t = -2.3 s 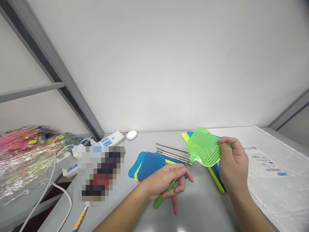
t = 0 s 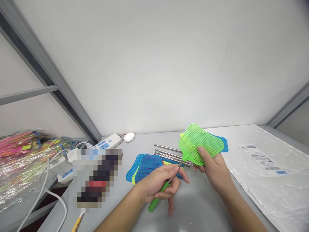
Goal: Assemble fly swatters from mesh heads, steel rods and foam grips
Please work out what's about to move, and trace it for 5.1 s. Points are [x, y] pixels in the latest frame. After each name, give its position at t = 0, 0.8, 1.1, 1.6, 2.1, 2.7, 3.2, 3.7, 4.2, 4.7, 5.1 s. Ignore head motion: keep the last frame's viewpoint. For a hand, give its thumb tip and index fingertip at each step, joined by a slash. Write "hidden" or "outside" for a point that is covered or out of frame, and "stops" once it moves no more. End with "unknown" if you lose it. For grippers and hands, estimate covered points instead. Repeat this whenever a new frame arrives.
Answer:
green fly swatter: [194, 149] [173, 145] [167, 138] [173, 139] [175, 138] [191, 131] [189, 130] [181, 130] [163, 140] [156, 138] [154, 139]
left hand: [179, 166]/[188, 182] [163, 157]/[163, 171] [158, 151]/[159, 162] [164, 151]/[166, 162] [168, 151]/[169, 164] [176, 157]/[181, 171] [173, 155]/[176, 169] [178, 163]/[178, 179] [163, 150]/[164, 162] [159, 149]/[166, 151] [161, 149]/[165, 160]
right hand: [199, 147]/[201, 164] [175, 143]/[173, 153] [166, 139]/[167, 148] [171, 139]/[172, 150] [172, 140]/[174, 152] [189, 133]/[189, 150] [182, 137]/[187, 152] [175, 144]/[173, 155] [165, 155]/[172, 173] [163, 155]/[167, 173] [163, 155]/[166, 170]

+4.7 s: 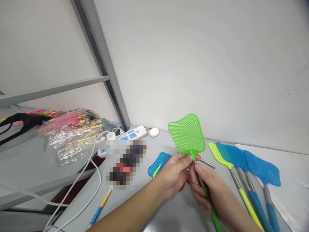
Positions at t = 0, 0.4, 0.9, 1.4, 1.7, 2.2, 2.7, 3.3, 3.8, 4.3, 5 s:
green fly swatter: [190, 142] [187, 142] [176, 136] [164, 130] [163, 133] [151, 123] [139, 120] [128, 116] [142, 119] [129, 120] [121, 124]
left hand: [193, 156]/[199, 160] [194, 157]/[197, 171] [187, 150]/[192, 153] [182, 147]/[187, 151] [190, 152]/[195, 154] [183, 145]/[186, 146] [180, 144]/[186, 148] [185, 147]/[194, 155] [157, 125]/[163, 133] [195, 152]/[204, 158] [146, 135]/[164, 139]
right hand: [196, 164]/[198, 186] [195, 164]/[197, 182] [191, 167]/[197, 183] [195, 171]/[203, 184] [199, 168]/[206, 180] [205, 167]/[211, 179] [212, 168]/[223, 184] [211, 169]/[220, 184] [222, 169]/[229, 184] [216, 168]/[220, 179] [246, 197]/[250, 207]

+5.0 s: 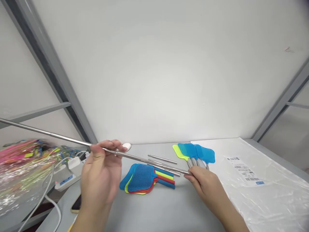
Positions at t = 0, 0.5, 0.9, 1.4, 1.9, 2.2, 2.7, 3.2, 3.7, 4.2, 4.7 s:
green fly swatter: [84, 144] [87, 140] [104, 129] [108, 144] [100, 139] [95, 134] [99, 144] [93, 142] [98, 142] [96, 144] [101, 138]
left hand: [103, 147]/[118, 147] [129, 153]/[140, 158] [143, 147]/[149, 148] [152, 158]/[153, 160] [165, 166]/[168, 169] [154, 158]/[156, 165] [163, 164]/[158, 177] [147, 157]/[147, 172] [142, 152]/[141, 165] [145, 153]/[145, 166] [91, 134]/[103, 134]
right hand: [186, 174]/[190, 181] [182, 175]/[188, 183] [189, 172]/[188, 173] [189, 175]/[186, 174] [183, 178]/[181, 176] [185, 177]/[184, 176] [182, 179]/[179, 179] [187, 177]/[185, 176] [190, 176]/[188, 175] [191, 176]/[189, 176] [194, 174]/[194, 173]

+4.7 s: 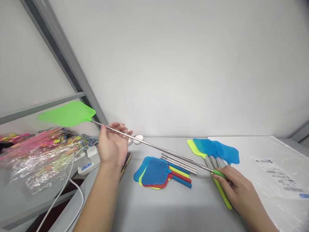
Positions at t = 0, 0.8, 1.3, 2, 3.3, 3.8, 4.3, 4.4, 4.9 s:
green fly swatter: [113, 130] [130, 134] [145, 145] [173, 154] [191, 148] [221, 147] [218, 148] [218, 148] [216, 153]
left hand: [104, 124]/[115, 125] [130, 130]/[142, 137] [145, 143]/[159, 137] [177, 154]/[185, 153] [190, 160]/[198, 168] [202, 181]/[202, 187] [203, 183]/[202, 190] [203, 183]/[202, 190] [186, 165]/[186, 173]
right hand: [216, 175]/[214, 173] [215, 176]/[213, 171] [211, 177]/[209, 173] [204, 180]/[200, 175] [213, 186]/[207, 180] [232, 166]/[231, 167] [227, 170]/[227, 169] [226, 170]/[226, 169] [192, 172]/[191, 171]

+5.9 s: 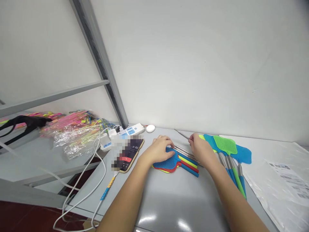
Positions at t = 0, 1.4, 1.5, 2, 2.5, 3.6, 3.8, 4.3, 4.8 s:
blue mesh swatter head: [167, 160] [164, 159] [165, 159] [165, 168] [170, 162] hidden hidden hidden [190, 137]
telescopic steel rod: [188, 138] [195, 171] [195, 171] [193, 168] [196, 167] [203, 170] [204, 173] [207, 174] [219, 169]
left hand: [174, 153]/[174, 150] [175, 165]/[174, 150] [176, 164]/[174, 150] [179, 165]/[178, 160] [178, 160]/[175, 163] [185, 163]/[182, 166] [187, 165]/[184, 168] [193, 168]/[188, 169] [172, 134]/[169, 127]
right hand: [191, 140]/[191, 140] [197, 177]/[197, 173] [197, 176]/[197, 173] [202, 177]/[198, 172] [207, 176]/[202, 169] [225, 181]/[212, 172] [223, 184]/[211, 174] [215, 180]/[210, 175] [220, 179]/[218, 172]

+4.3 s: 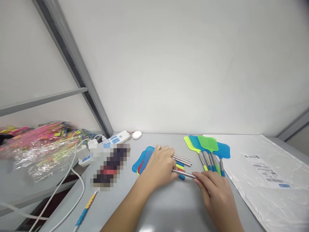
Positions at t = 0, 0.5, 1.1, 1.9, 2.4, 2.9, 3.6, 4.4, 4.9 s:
blue mesh swatter head: hidden [170, 141] [164, 141] [157, 137] [155, 127] [140, 124] [141, 115] [66, 87] outside
telescopic steel rod: [189, 175] [200, 169] [191, 172] [184, 162] [176, 162] [162, 154] [173, 150] [153, 152] [140, 142]
left hand: [178, 171]/[174, 173] [154, 139]/[152, 133] [171, 144]/[179, 147] [175, 148]/[184, 151] [168, 142]/[176, 150] [152, 136]/[159, 145] [181, 152]/[188, 164] [178, 170]/[190, 183] [122, 123]/[137, 137]
right hand: [198, 181]/[194, 175] [203, 178]/[201, 172] [195, 181]/[191, 172] [188, 170]/[184, 165] [176, 171]/[176, 173] [168, 165]/[173, 178] [186, 168]/[179, 171] [195, 195]/[196, 204] [196, 194]/[202, 206]

